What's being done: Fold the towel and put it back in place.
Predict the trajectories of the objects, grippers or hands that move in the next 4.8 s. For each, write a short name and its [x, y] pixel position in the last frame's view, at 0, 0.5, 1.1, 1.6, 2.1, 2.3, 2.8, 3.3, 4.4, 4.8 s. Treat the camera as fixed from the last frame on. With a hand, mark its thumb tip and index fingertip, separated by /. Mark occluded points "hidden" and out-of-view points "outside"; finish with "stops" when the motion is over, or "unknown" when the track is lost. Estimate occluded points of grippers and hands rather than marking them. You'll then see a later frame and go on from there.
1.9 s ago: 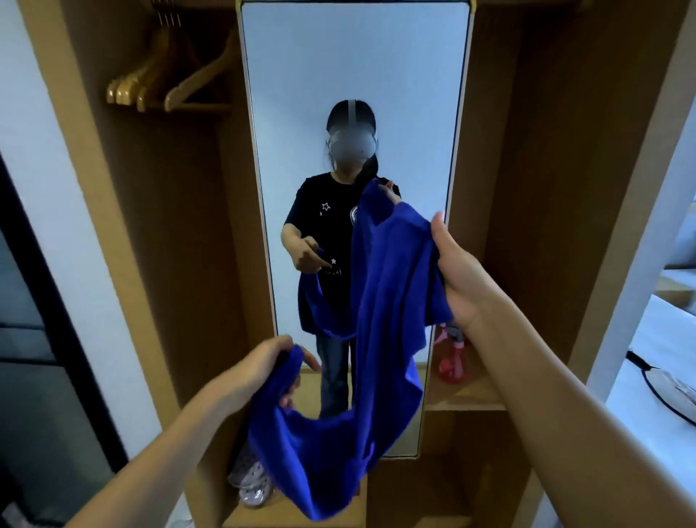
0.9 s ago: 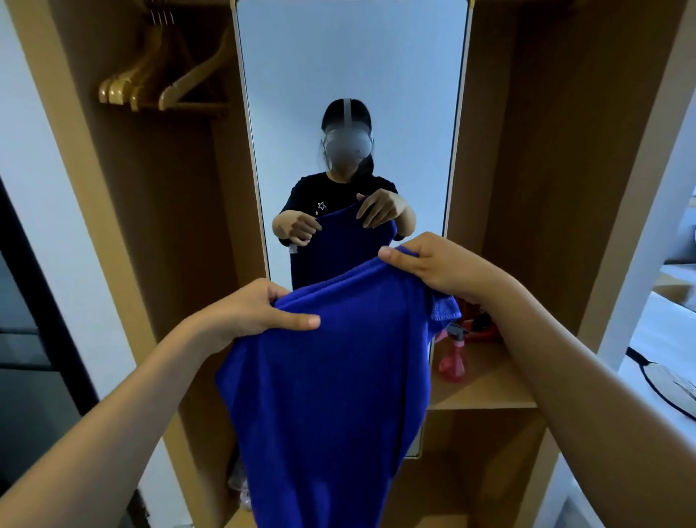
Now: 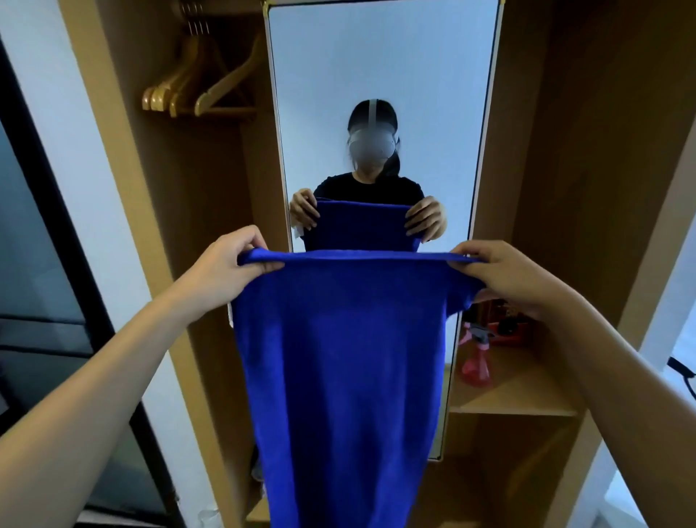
blue towel: [348, 381] [361, 371] [368, 391] [364, 400] [370, 376] [377, 378] [390, 386] [385, 381] [354, 372] [368, 367]
left hand: [280, 261]/[272, 261] [281, 244]/[293, 251] [329, 265]/[328, 278] [357, 251]/[375, 278] [361, 286]/[361, 243] [351, 288]/[350, 265] [374, 303]/[371, 288] [339, 287]/[338, 279] [304, 240]/[318, 241] [302, 238]/[319, 234]
right hand: [450, 262]/[441, 271] [459, 235]/[440, 241] [395, 248]/[384, 258] [353, 310]/[340, 270] [384, 263]/[365, 255] [390, 259]/[368, 253] [400, 258]/[378, 252] [404, 261]/[391, 256] [409, 230]/[400, 239] [416, 219]/[409, 229]

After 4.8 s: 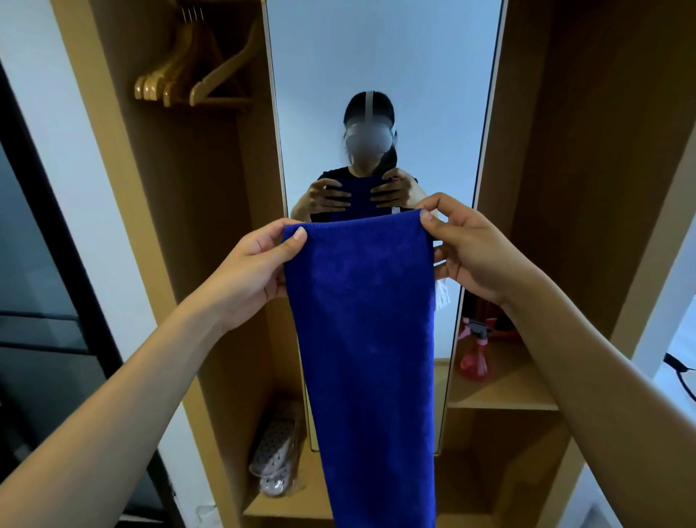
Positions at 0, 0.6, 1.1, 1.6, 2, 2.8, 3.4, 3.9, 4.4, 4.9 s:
blue towel: [370, 365] [390, 368] [377, 368] [354, 380] [355, 378] [350, 354] [367, 386] [396, 340] [394, 365] [427, 312]
left hand: [302, 232]/[320, 228] [356, 377]/[367, 361] [348, 352]/[359, 330] [341, 287]/[350, 260] [322, 267]/[331, 247] [296, 222]/[306, 200] [325, 265]/[311, 275] [390, 334]/[378, 336] [383, 354]/[379, 340] [450, 456]/[414, 422]
right hand: [420, 213]/[413, 223] [412, 206]/[406, 211] [443, 197]/[435, 203] [410, 294]/[386, 317] [409, 306]/[347, 331] [403, 264]/[388, 247] [373, 268]/[369, 243] [425, 236]/[429, 222] [440, 218]/[456, 203] [472, 186]/[499, 171]

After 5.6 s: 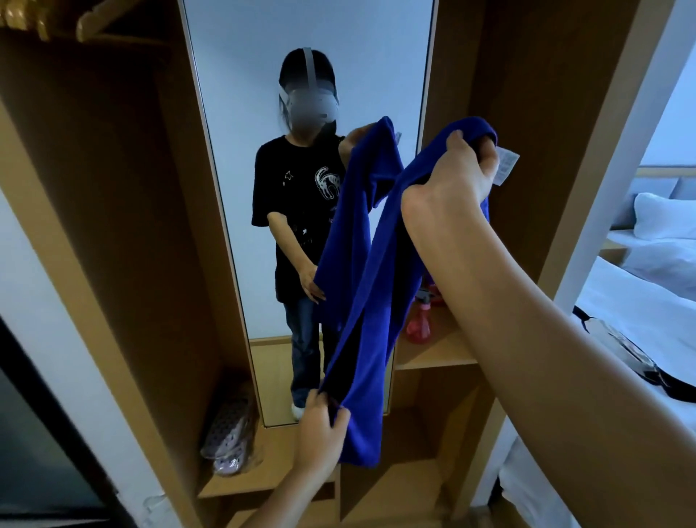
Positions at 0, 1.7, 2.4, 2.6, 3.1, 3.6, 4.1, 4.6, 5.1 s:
blue towel: [381, 288] [304, 354] [320, 373] [321, 369] [313, 393] [318, 356] [288, 372] [281, 372] [285, 383]
left hand: [344, 401]/[341, 395] [140, 342]/[160, 336] [290, 314]/[308, 319] [290, 316]/[306, 322] [328, 336]/[299, 268] [298, 353]/[291, 325] [267, 308]/[281, 300] [259, 313]/[279, 296] [271, 318]/[290, 295]
right hand: [449, 136]/[473, 128] [413, 242]/[426, 242] [316, 273]/[320, 275] [307, 284]/[313, 284] [306, 331]/[297, 314] [331, 316]/[314, 303] [308, 341]/[312, 314] [293, 305]/[291, 275] [296, 299]/[300, 298]

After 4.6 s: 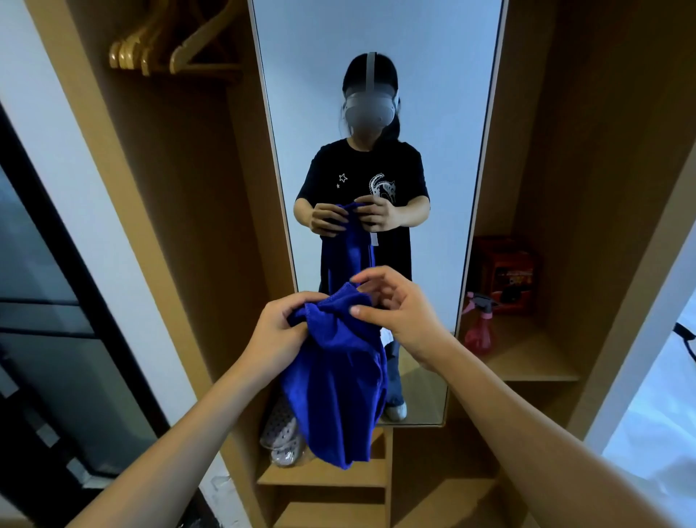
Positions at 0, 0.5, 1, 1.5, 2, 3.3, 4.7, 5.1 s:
blue towel: [339, 376] [342, 387] [359, 380] [356, 403] [350, 422] [343, 423] [362, 383] [391, 395]
left hand: [319, 317]/[337, 301] [329, 323]/[348, 301] [324, 334]/[333, 323] [324, 327]/[329, 325] [343, 313]/[338, 321] [341, 309]/[331, 330] [331, 336]/[335, 320] [372, 371]/[373, 367]
right hand: [351, 310]/[349, 281] [354, 305]/[358, 305] [370, 290]/[373, 287] [374, 311]/[354, 320] [331, 332]/[362, 360] [347, 314]/[346, 320] [396, 313]/[401, 305] [404, 323]/[405, 313]

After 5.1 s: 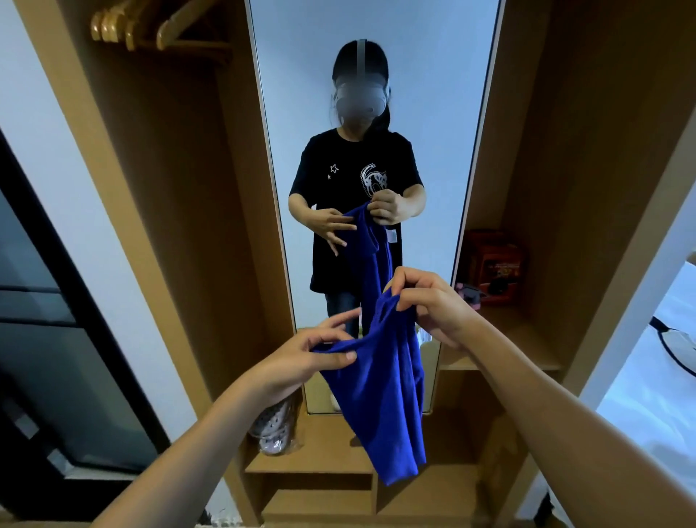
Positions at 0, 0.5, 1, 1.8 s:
blue towel: [383, 381] [397, 397] [382, 371] [359, 341]
left hand: [365, 357]/[366, 354] [400, 375]/[397, 373] [353, 329]/[356, 326] [320, 281]/[326, 291]
right hand: [397, 310]/[398, 300] [412, 311]/[414, 299] [416, 306]/[421, 298] [389, 261]/[390, 258]

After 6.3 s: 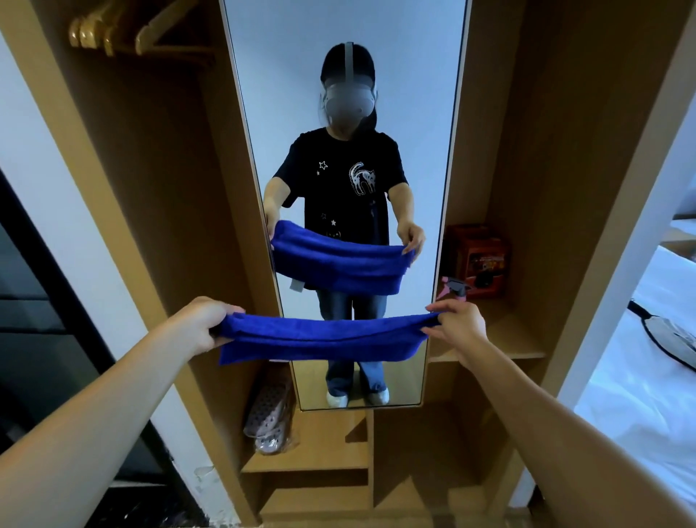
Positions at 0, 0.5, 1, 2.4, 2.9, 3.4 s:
blue towel: [324, 337] [322, 350] [321, 338] [302, 334] [300, 308] [319, 336]
right hand: [435, 322]/[428, 312] [419, 340]/[418, 328] [414, 303]/[409, 306] [403, 288]/[398, 285] [406, 226]/[407, 227] [348, 246]/[333, 239]

